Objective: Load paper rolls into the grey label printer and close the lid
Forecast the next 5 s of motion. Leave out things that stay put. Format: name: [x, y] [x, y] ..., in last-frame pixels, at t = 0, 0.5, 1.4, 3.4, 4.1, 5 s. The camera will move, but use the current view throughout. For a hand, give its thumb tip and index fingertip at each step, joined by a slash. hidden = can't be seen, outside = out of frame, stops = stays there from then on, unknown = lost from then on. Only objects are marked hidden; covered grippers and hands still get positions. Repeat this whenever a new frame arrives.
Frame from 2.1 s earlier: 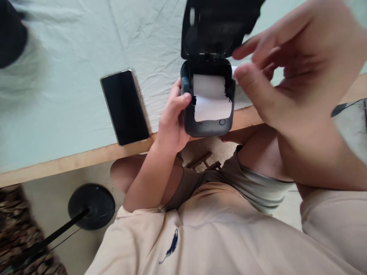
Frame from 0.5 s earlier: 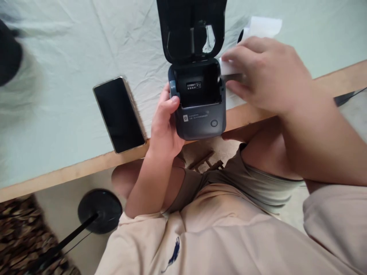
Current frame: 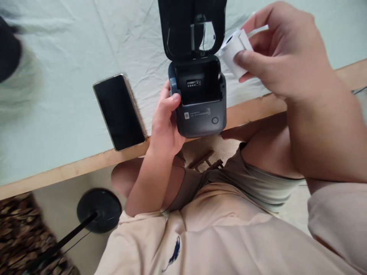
white paper roll with wide core: [261, 24] [261, 24] [261, 24] [261, 24] [261, 24] [259, 34]
white paper roll with narrow core: [236, 53] [211, 77] [204, 98] [205, 93] [268, 28] [218, 52]
left hand: [179, 91]/[184, 76] [188, 93]/[185, 69] [201, 114]/[181, 79] [190, 97]/[193, 89] [172, 89]/[181, 90] [168, 88]/[181, 88]
right hand: [235, 63]/[237, 39] [210, 90]/[210, 80] unknown

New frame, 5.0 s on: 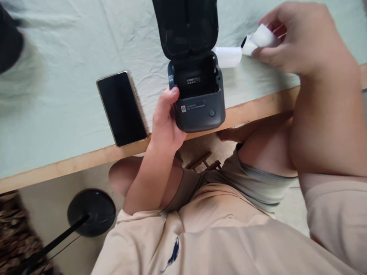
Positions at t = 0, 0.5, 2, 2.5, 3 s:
grey label printer: [197, 93] [201, 99] [200, 94] [203, 90] [202, 86]
white paper roll with wide core: [257, 40] [229, 74] [194, 89] [201, 111] [192, 117]
left hand: [173, 85]/[186, 85] [193, 92]/[190, 83] [198, 112]/[187, 88] [206, 121]/[189, 76] [120, 119]/[85, 82]
right hand: [254, 58]/[253, 29] [228, 85]/[229, 56] unknown

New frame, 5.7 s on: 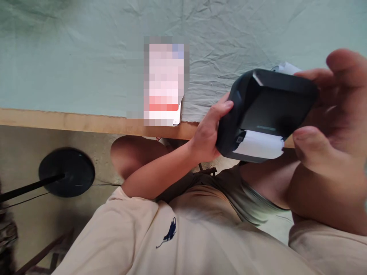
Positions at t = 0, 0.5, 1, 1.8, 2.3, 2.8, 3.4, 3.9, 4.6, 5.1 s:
grey label printer: [264, 116] [268, 115] [258, 121] [257, 120] [258, 119] [257, 120] [258, 119] [260, 118] [256, 120] [256, 119]
white paper roll with wide core: [260, 144] [260, 143] [267, 116] [320, 93] [342, 83] [330, 83] [315, 84] stops
white paper roll with narrow core: [285, 70] [285, 70] hidden hidden hidden hidden [323, 103] [329, 99] [274, 99] [267, 111]
left hand: [236, 99]/[243, 107] [235, 95]/[250, 100] [240, 94]/[249, 109] [228, 93]/[252, 94] [226, 91]/[255, 86] [228, 90]/[253, 93] [220, 84]/[252, 96] [224, 86]/[255, 91] [225, 83]/[258, 92] [241, 91]/[252, 101]
right hand: [290, 130]/[323, 51] [293, 136]/[324, 71] [276, 110]/[286, 94] unknown

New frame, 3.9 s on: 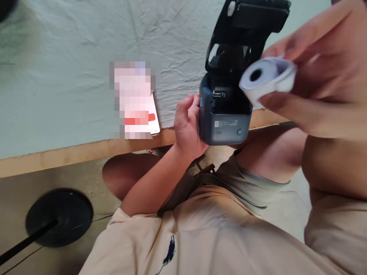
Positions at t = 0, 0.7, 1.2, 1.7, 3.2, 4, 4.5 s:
grey label printer: [227, 108] [224, 111] [222, 111] [224, 111] [232, 113] [231, 116] [229, 112]
white paper roll with narrow core: [267, 80] [231, 91] [225, 103] [227, 109] [235, 100] [233, 109] [310, 39]
left hand: [189, 89]/[214, 87] [188, 87]/[218, 88] [201, 90]/[214, 96] [227, 111]/[212, 90] [198, 96]/[216, 99] [215, 100]/[223, 98] [202, 98]/[216, 98]
right hand: [260, 105]/[266, 63] [228, 105]/[224, 82] [242, 111]/[234, 104] [267, 52]/outside [277, 77]/[279, 48] [232, 114]/[223, 94] [302, 36]/[298, 21]

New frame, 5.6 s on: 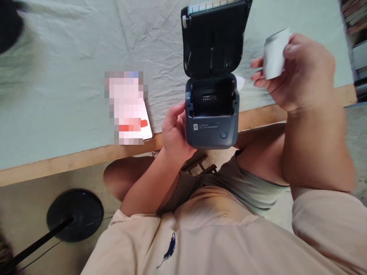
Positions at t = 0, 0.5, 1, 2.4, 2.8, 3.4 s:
grey label printer: [212, 112] [211, 113] [213, 114] [214, 117] [220, 117] [216, 118]
white paper roll with wide core: [276, 53] [255, 65] [283, 49] [216, 113] [221, 139] [220, 137]
left hand: [183, 101]/[198, 100] [183, 101]/[199, 102] [191, 101]/[204, 98] [216, 124]/[202, 94] [213, 135]/[197, 84] [191, 106]/[196, 98]
right hand: [273, 53]/[266, 51] [233, 83]/[256, 61] [258, 75]/[262, 34] unknown

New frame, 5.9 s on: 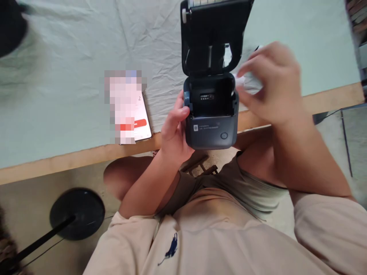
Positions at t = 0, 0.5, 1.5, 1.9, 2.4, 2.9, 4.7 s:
grey label printer: [210, 112] [194, 105] [204, 110] [202, 109] [210, 111] stops
white paper roll with narrow core: [241, 80] [233, 66] [210, 92] [205, 102] [213, 109] [211, 131] [212, 102]
left hand: [189, 100]/[200, 84] [170, 95]/[184, 77] [191, 99]/[187, 73] [189, 95]/[189, 81] [207, 123]/[181, 74] [182, 95]/[195, 89] [179, 95]/[195, 89]
right hand: [237, 84]/[239, 75] [233, 78]/[230, 69] [216, 101]/[225, 96] [219, 112]/[219, 109] [271, 50]/[265, 4] [207, 115]/[206, 83] unknown

